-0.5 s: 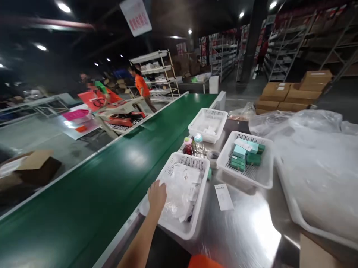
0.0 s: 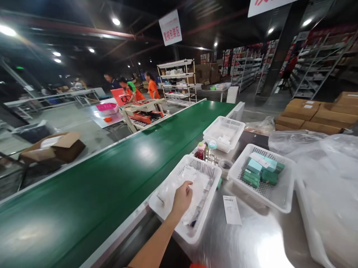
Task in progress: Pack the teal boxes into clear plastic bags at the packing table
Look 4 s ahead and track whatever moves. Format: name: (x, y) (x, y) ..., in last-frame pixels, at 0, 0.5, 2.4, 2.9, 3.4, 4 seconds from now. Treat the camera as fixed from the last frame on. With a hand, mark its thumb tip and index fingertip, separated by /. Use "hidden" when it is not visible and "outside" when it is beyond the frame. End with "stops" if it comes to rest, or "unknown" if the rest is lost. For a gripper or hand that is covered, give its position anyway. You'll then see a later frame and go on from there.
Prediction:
small teal boxes: hidden outside (256, 266) (242, 248) (244, 250) (247, 253)
clear bubble bag: (175, 192) (214, 217) (259, 257) (234, 244) outside outside
left hand: (189, 188)/(191, 187) (222, 226)/(213, 231) (229, 253)/(233, 257) outside (235, 261)/(234, 260) outside

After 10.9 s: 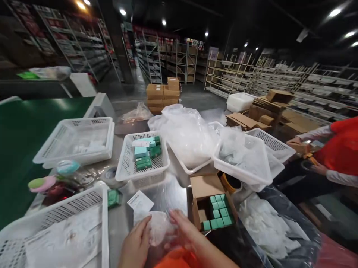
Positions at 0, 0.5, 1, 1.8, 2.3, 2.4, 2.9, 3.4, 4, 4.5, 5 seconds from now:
small teal boxes: (158, 227) (198, 184) (227, 152) stops
clear bubble bag: (158, 227) (204, 174) (227, 147) stops
small teal boxes: hidden hidden hidden hidden (204, 201) (206, 191) (142, 217) (148, 212) (160, 205) (147, 228) (151, 217)
clear bubble bag: hidden hidden hidden (38, 267) outside outside (112, 234) (126, 231) (137, 225) (144, 213) (140, 217)
left hand: (150, 224)/(156, 218) (139, 236)/(148, 234) outside (18, 266)/outside outside (8, 267)/outside (127, 240)/(120, 257) (128, 250)/(122, 254) (121, 225)/(123, 230) (133, 219)/(136, 221) (148, 236)/(154, 233)

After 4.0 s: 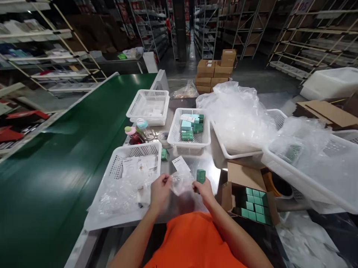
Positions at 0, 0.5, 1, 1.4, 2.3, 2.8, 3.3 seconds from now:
small teal boxes: (200, 177) (189, 189) (193, 183) (174, 186) (180, 191) (194, 187) (182, 199)
clear bubble bag: (182, 183) (189, 178) (185, 179) (178, 185) (184, 189) (194, 189) (185, 205)
clear bubble bag: hidden hidden hidden hidden hidden (135, 189) (170, 188)
left hand: (172, 178)/(173, 182) (181, 177)/(183, 181) (190, 196)/(193, 196) (189, 191)/(193, 192) (199, 211)/(202, 213) (153, 187)/(153, 190) (185, 190)/(184, 197)
right hand: (192, 181)/(196, 182) (189, 195)/(188, 184) unknown

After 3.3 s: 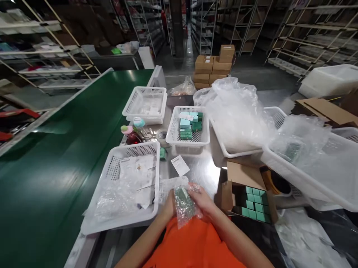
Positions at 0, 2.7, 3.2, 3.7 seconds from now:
small teal boxes: (182, 199) hidden (229, 187) hidden
clear bubble bag: (185, 206) hidden (231, 188) (330, 154)
clear bubble bag: (169, 189) hidden (229, 191) (332, 155)
right hand: (187, 186)/(187, 185) (217, 192)/(213, 188) (246, 181)/(240, 176) (294, 173)/(292, 168)

